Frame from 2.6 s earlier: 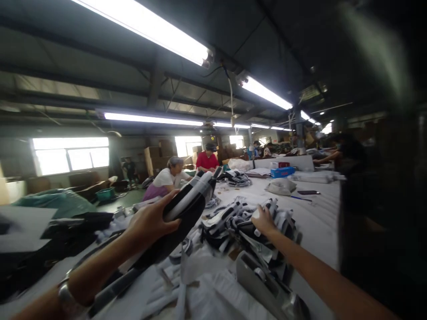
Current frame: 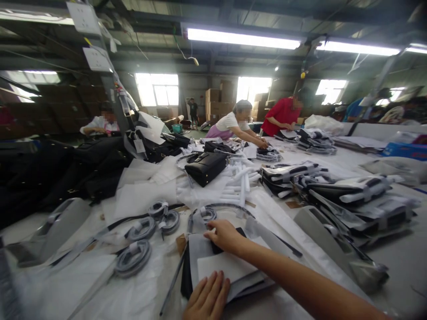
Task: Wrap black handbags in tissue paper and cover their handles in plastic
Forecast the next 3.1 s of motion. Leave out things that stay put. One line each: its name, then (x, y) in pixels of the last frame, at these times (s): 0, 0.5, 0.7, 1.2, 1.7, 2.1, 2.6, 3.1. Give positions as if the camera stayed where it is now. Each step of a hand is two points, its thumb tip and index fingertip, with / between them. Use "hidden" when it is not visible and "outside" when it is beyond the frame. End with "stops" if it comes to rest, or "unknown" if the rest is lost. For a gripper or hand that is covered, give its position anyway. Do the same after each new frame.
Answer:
translucent plastic strip: (209, 228) (201, 226) (205, 260) (212, 281) (217, 297) (217, 313) (218, 318) (219, 310)
left hand: (217, 305)/(229, 283) (217, 302)/(229, 282) (218, 304)/(228, 283) (213, 304)/(212, 282) (211, 299)/(219, 288) (217, 302)/(221, 288) (217, 301)/(220, 293) (218, 298)/(224, 294)
right hand: (205, 236)/(206, 232) (201, 237)/(202, 241) (209, 260)/(203, 265) (224, 289)/(214, 295) outside outside outside outside

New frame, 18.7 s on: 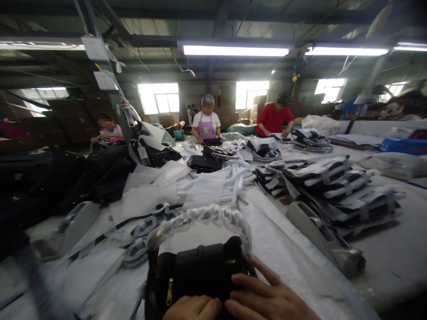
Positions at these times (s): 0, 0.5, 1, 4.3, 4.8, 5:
black handbag with gold clasp: (200, 277) (209, 295) (201, 273) (197, 267) stops
translucent tissue paper sheet: hidden hidden hidden (201, 272) (202, 271) (207, 264)
right hand: (246, 308)/(232, 302) (226, 256)/(223, 253) (221, 299)/(211, 274) (206, 302)/(195, 282) (205, 313)/(191, 291) (205, 310)/(192, 290)

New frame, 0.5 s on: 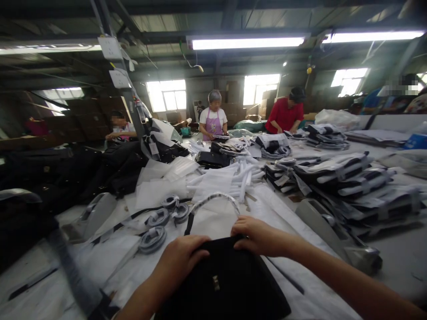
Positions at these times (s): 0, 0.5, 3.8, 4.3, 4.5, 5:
black handbag with gold clasp: (220, 280) (212, 260) (209, 255) stops
translucent tissue paper sheet: hidden hidden (211, 261) (211, 260) (217, 255) (215, 264)
left hand: (205, 251)/(211, 240) (210, 269)/(212, 256) unknown
right hand: (236, 246)/(233, 244) (231, 285)/(221, 262) (216, 288)/(206, 269) (215, 298)/(202, 278) (215, 295)/(203, 276) (224, 276)/(215, 265)

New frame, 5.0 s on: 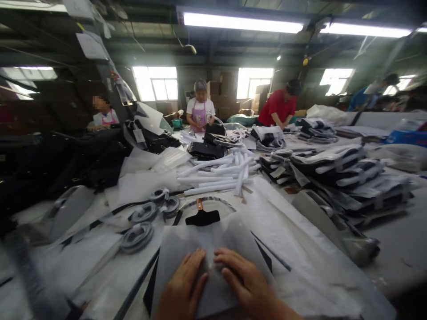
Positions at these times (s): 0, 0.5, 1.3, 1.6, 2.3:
left hand: (205, 275)/(207, 254) (205, 273)/(211, 258) (204, 272)/(210, 260) (204, 272)/(211, 263) (205, 272)/(210, 259)

